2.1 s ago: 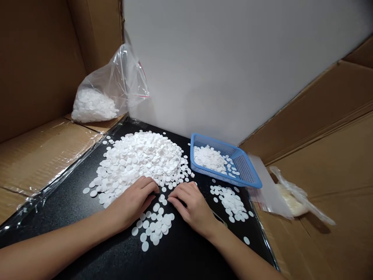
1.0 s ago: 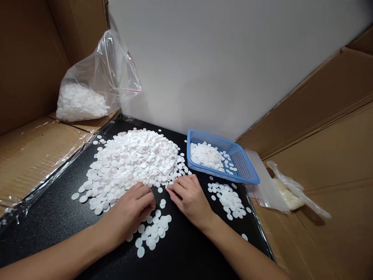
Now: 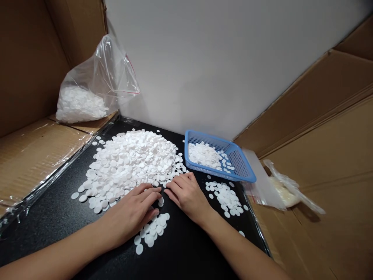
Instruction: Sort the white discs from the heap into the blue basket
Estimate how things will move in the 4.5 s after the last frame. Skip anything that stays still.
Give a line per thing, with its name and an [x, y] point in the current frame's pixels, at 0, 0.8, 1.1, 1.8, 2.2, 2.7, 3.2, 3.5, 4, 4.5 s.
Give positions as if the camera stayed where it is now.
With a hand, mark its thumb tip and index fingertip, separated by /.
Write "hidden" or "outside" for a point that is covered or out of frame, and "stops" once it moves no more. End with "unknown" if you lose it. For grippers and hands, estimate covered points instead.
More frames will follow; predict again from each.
left hand: [157, 208]/[163, 204] [148, 203]/[149, 211] [145, 191]/[153, 191] [151, 189]/[152, 196] [150, 196]/[150, 202] [148, 198]/[146, 208] [148, 194]/[151, 194] [151, 190]/[150, 195] [150, 195]/[144, 207] [145, 198]/[144, 206]
right hand: [165, 187]/[167, 189] [161, 190]/[160, 193] [160, 188]/[159, 192] [165, 204]/[167, 205] [162, 202]/[161, 202] [155, 204]/[152, 202] [160, 210]/[160, 213] [166, 188]/[166, 189] [160, 196]/[160, 198] [163, 196]/[164, 199]

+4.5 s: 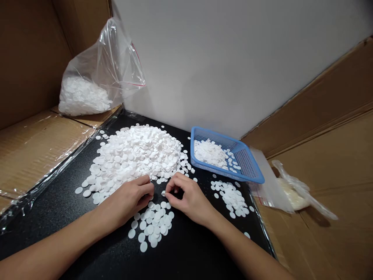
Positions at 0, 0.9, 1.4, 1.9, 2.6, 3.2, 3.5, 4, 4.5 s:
left hand: [149, 195]/[148, 203] [141, 177]/[144, 184] [149, 200]/[156, 209] [153, 192]/[156, 193] [135, 198]/[139, 205] [150, 201]/[150, 208] [143, 185]/[149, 190] [149, 189]/[148, 195] [144, 189]/[149, 192]
right hand: [167, 193]/[168, 196] [168, 193]/[153, 192] [165, 184]/[161, 182] [160, 197]/[160, 200] [163, 195]/[161, 197] [167, 196]/[156, 204] [167, 179]/[163, 178] [159, 198]/[163, 201] [155, 184]/[158, 184]

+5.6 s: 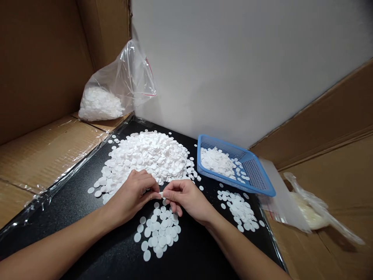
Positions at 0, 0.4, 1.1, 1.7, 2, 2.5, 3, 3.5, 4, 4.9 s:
left hand: [161, 193]/[156, 197] [161, 202]/[157, 204] [149, 187]/[151, 189] [160, 192]/[161, 192] [160, 187]/[161, 186] [154, 204]/[159, 215] [151, 187]/[153, 195] [154, 191]/[154, 195] [167, 193]/[160, 192] [164, 189]/[163, 191]
right hand: [158, 193]/[165, 200] [162, 210]/[170, 206] [166, 187]/[167, 190] [158, 193]/[163, 195] [159, 194]/[160, 191] [171, 204]/[164, 205] [162, 185]/[161, 185] [162, 185]/[161, 186] [164, 207]/[169, 206] [160, 199]/[166, 198]

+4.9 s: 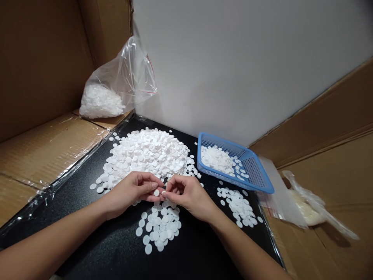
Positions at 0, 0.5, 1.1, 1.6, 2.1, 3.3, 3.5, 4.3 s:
left hand: [165, 185]/[164, 187] [164, 193]/[160, 190] [163, 196]/[157, 190] [161, 178]/[161, 187] [164, 198]/[160, 185] [165, 194]/[160, 181] [166, 192]/[163, 180] [165, 193]/[166, 178]
right hand: [161, 195]/[166, 194] [164, 195]/[166, 199] [165, 201]/[166, 207] [172, 186]/[166, 186] [157, 191]/[161, 200] [156, 195]/[161, 201] [159, 190]/[165, 197] [158, 189]/[165, 196]

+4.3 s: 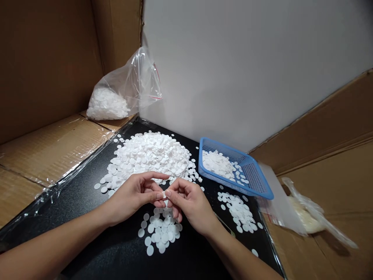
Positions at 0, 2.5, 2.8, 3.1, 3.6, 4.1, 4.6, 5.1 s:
small white disc: [165, 195] [155, 224] [149, 235] [156, 229] [158, 224] [152, 214] [143, 233] hidden
right hand: [163, 189]/[169, 197] [152, 224]/[160, 227] [145, 239]/[155, 241] [153, 229]/[160, 239] [159, 219]/[166, 229] [152, 217]/[160, 227] [139, 234]/[147, 239] [174, 217]/[174, 214]

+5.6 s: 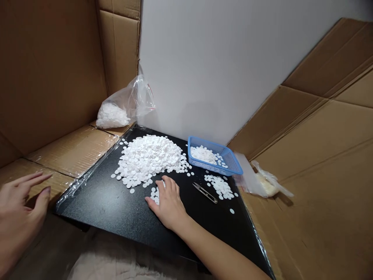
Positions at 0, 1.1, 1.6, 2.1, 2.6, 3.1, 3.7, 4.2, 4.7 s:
handful of white discs: [162, 195] [205, 146] hidden hidden hidden hidden hidden hidden hidden
pinch of white discs: hidden [177, 194] [177, 194] [175, 196] [171, 195] [183, 201] [197, 187] [196, 188] [208, 159]
right hand: [147, 198]/[154, 184] [194, 141]/[196, 143] [198, 151]/[194, 156] [175, 197]/[173, 197] [171, 198]/[172, 199] [184, 200]/[180, 205] [199, 189]/[197, 190] [198, 189]/[196, 189] [210, 162]/[205, 163]

